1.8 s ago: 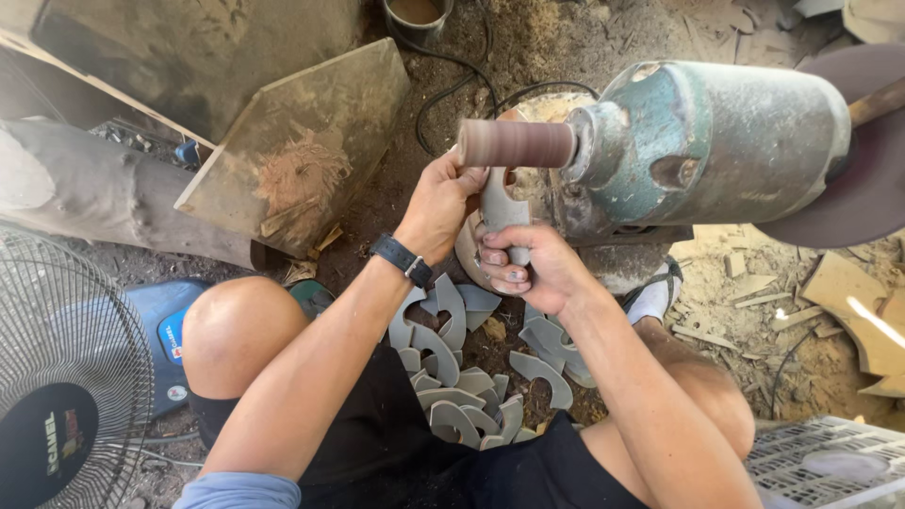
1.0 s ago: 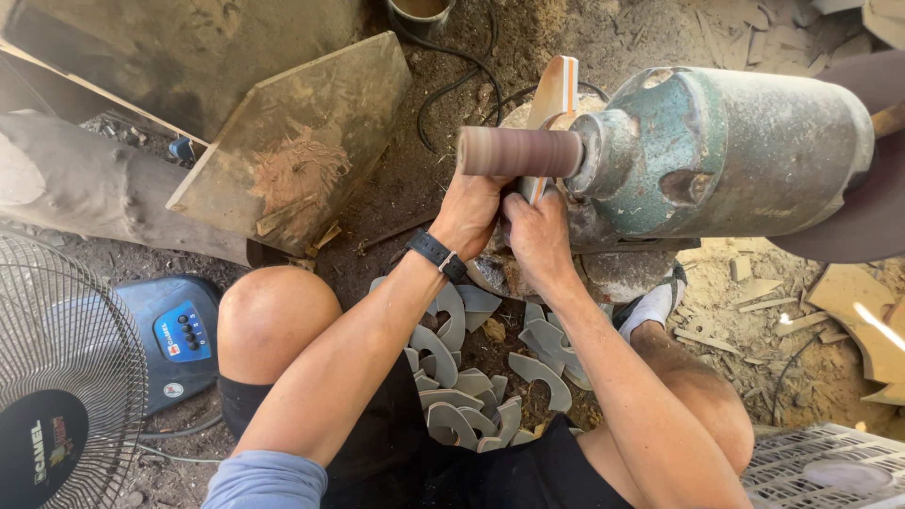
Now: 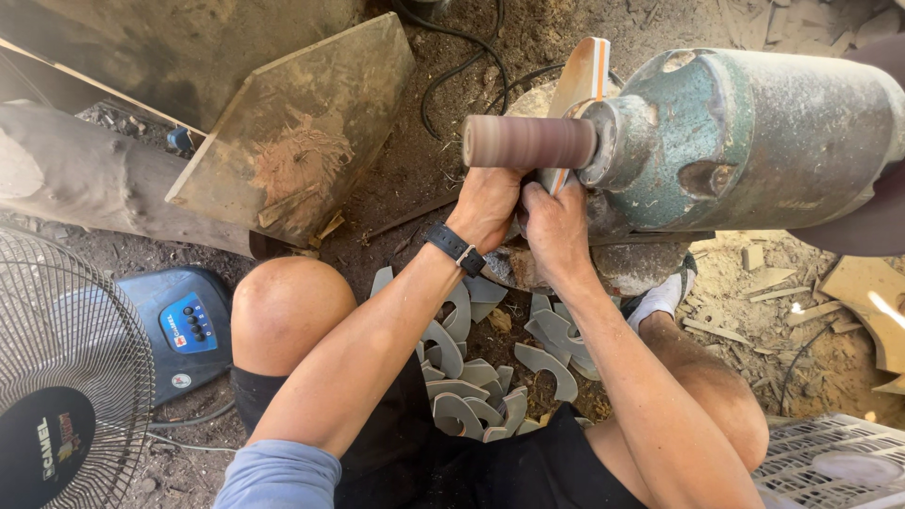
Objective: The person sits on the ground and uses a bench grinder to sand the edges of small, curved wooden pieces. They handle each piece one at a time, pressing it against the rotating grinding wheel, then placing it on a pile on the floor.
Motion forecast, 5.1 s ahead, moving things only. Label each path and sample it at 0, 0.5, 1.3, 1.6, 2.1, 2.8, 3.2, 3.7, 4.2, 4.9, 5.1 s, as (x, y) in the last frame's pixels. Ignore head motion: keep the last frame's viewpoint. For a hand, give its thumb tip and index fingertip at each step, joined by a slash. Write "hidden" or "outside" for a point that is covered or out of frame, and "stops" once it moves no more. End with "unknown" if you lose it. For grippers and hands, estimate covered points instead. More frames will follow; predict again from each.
curved grey wooden piece with striped edge: (574, 110) (561, 107) (547, 158) (544, 161) (559, 112) (553, 106) (549, 166) (540, 195) (545, 188) (531, 212) (537, 209)
left hand: (534, 153)/(537, 154) (532, 151)/(533, 142) (523, 163)/(542, 159) (524, 168)/(545, 155) (525, 160)/(531, 158) (525, 155)/(534, 152) (528, 177)/(546, 166) (515, 146)/(528, 146) (521, 147)/(537, 144) (509, 178)/(527, 172) (512, 170)/(531, 162)
right hand: (528, 188)/(524, 185) (525, 190)/(519, 181) (521, 209)/(524, 221) (519, 219)/(524, 229) (523, 193)/(520, 203) (526, 197)/(523, 211) (525, 228)/(530, 232) (531, 225)/(560, 221) (535, 222)/(556, 231) (526, 244)/(551, 244) (529, 234)/(553, 236)

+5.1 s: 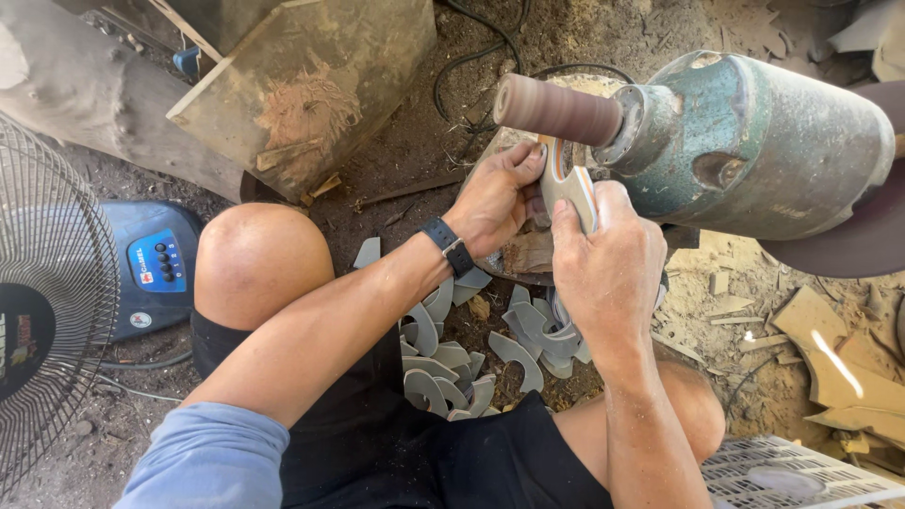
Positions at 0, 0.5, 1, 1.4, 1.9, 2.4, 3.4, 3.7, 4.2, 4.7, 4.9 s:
curved grey wooden piece with striped edge: (563, 187) (569, 160) (554, 181) (556, 192) (570, 161) (553, 175) (588, 193) (587, 167) (607, 139) (601, 126) (601, 125)
left hand: (540, 151)/(558, 147) (548, 144)/(561, 134) (544, 155)/(563, 153) (539, 171)/(560, 173) (558, 152)/(570, 151) (550, 156)/(570, 150) (500, 173)/(505, 159) (505, 137)/(507, 123) (552, 135)/(560, 133) (552, 121)/(558, 117) (553, 123)/(558, 114)
right hand: (561, 201)/(581, 208) (564, 190)/(585, 203) (559, 205)/(579, 216) (562, 214)/(581, 221) (569, 192)/(587, 197) (561, 203)/(580, 205) (583, 229)/(582, 207) (569, 222)/(560, 199) (541, 174)/(541, 196) (546, 159)/(545, 177) (545, 159)/(545, 176)

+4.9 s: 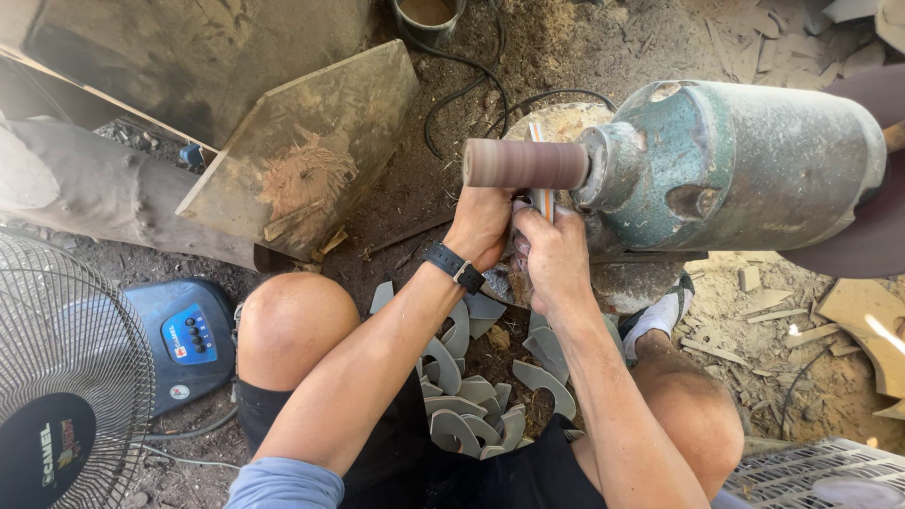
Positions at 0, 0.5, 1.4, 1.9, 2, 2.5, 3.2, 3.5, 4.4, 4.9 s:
curved grey wooden piece with striped edge: (543, 199) (544, 206) (564, 330) (572, 334) (572, 334) hidden hidden hidden hidden hidden
curved grey wooden piece with striped edge: hidden hidden (506, 408) (506, 414) (503, 416) (498, 329) (527, 195) (554, 116) (562, 109) (554, 112)
left hand: (524, 166)/(528, 156) (526, 173)/(531, 163) (475, 255)/(480, 265) (487, 264)/(482, 256) (490, 278)/(484, 267) (492, 318)/(492, 295) (505, 171)/(520, 168) (520, 159)/(528, 151) stops
right hand: (518, 208)/(520, 225) (520, 219)/(518, 232) (592, 377)/(616, 347) (509, 428)/(518, 400) (503, 430)/(510, 408) (518, 272)/(518, 273) (505, 221)/(507, 227) (510, 198)/(511, 202) (523, 191)/(517, 199) (521, 190)/(516, 193)

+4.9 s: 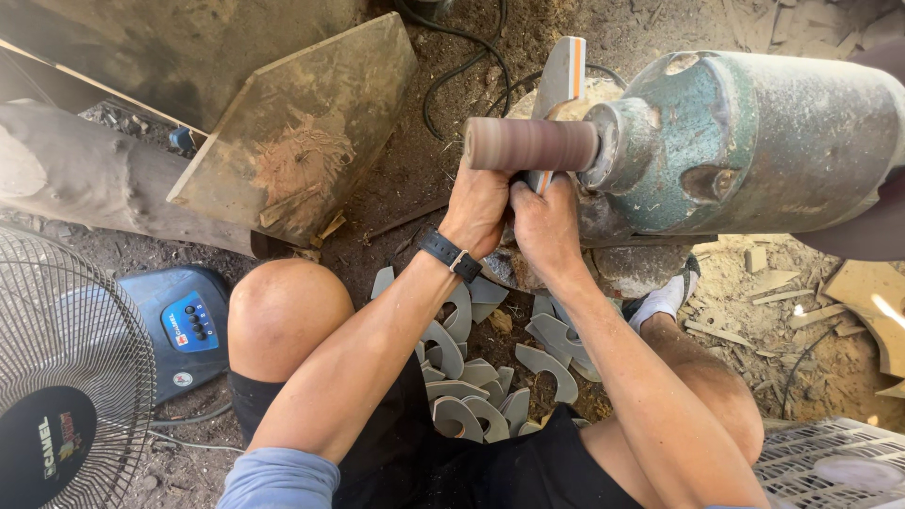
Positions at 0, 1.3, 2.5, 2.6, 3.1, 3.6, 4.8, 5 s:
curved grey wooden piece with striped edge: (554, 113) (551, 119) (553, 128) (557, 125) (559, 119) (532, 228) (442, 278) (448, 272)
left hand: (522, 147)/(523, 138) (524, 162)/(532, 163) (528, 156)/(543, 163) (527, 160)/(533, 156) (526, 156)/(532, 159) (511, 162)/(525, 160) (512, 185)/(530, 173) (514, 179)/(532, 165)
right hand: (519, 185)/(514, 187) (517, 200)/(515, 205) (522, 199)/(523, 204) (523, 195)/(520, 201) (523, 193)/(521, 196) (521, 228)/(520, 235) (524, 246)/(548, 256) (526, 241)/(547, 249)

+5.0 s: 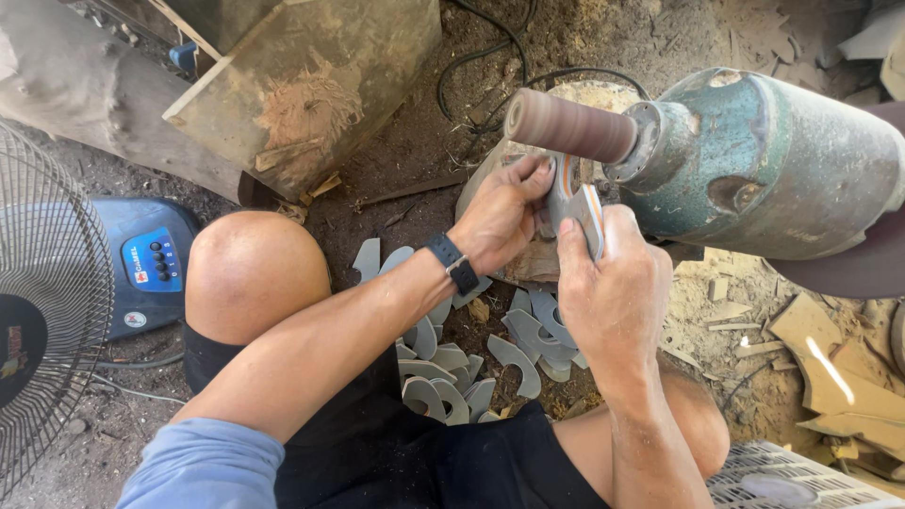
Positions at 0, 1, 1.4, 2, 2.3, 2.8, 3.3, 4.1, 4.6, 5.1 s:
curved grey wooden piece with striped edge: (568, 202) (564, 208) (526, 234) (549, 181) (565, 188) (576, 165) (580, 163) (539, 322) (586, 324) (586, 324)
left hand: (547, 169)/(566, 159) (544, 166)/(563, 161) (541, 217)/(539, 205) (506, 161)/(508, 139) (548, 151)/(558, 135) (565, 137)/(568, 126) (567, 133)/(571, 117) (491, 176)/(497, 178) unknown
right hand: (567, 221)/(585, 234) (559, 228)/(578, 242) (573, 232)/(580, 214) (572, 248)/(564, 223) (542, 204)/(546, 227) (552, 173)/(550, 191) (555, 174)/(553, 188) (538, 341)/(553, 349) (527, 379)/(531, 363) (492, 374)/(499, 360)

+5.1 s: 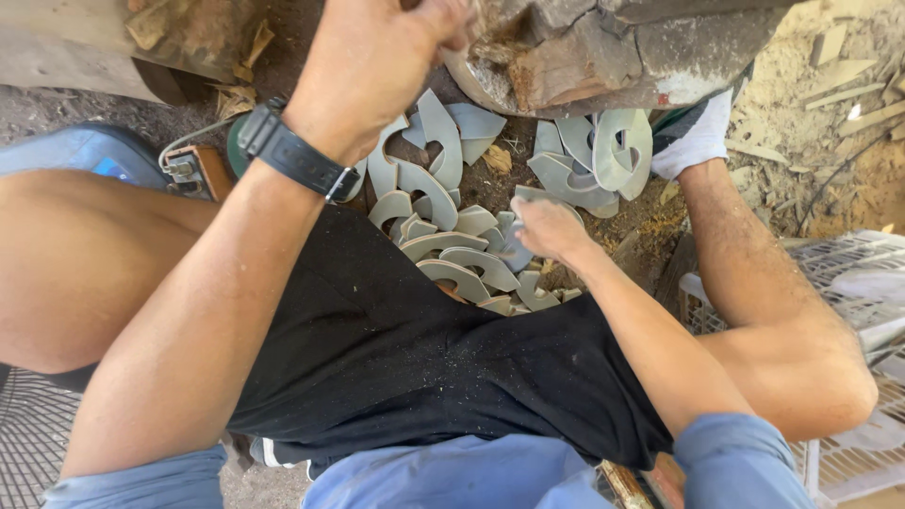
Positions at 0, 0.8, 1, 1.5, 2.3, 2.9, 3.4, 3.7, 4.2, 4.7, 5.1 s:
curved grey wooden piece with striped edge: (518, 247) (523, 12) outside outside outside outside outside outside outside outside outside
left hand: (466, 7)/(471, 15) outside outside outside outside outside outside outside outside outside outside
right hand: (520, 231)/(524, 214) outside (581, 33)/outside outside outside outside outside outside outside outside outside

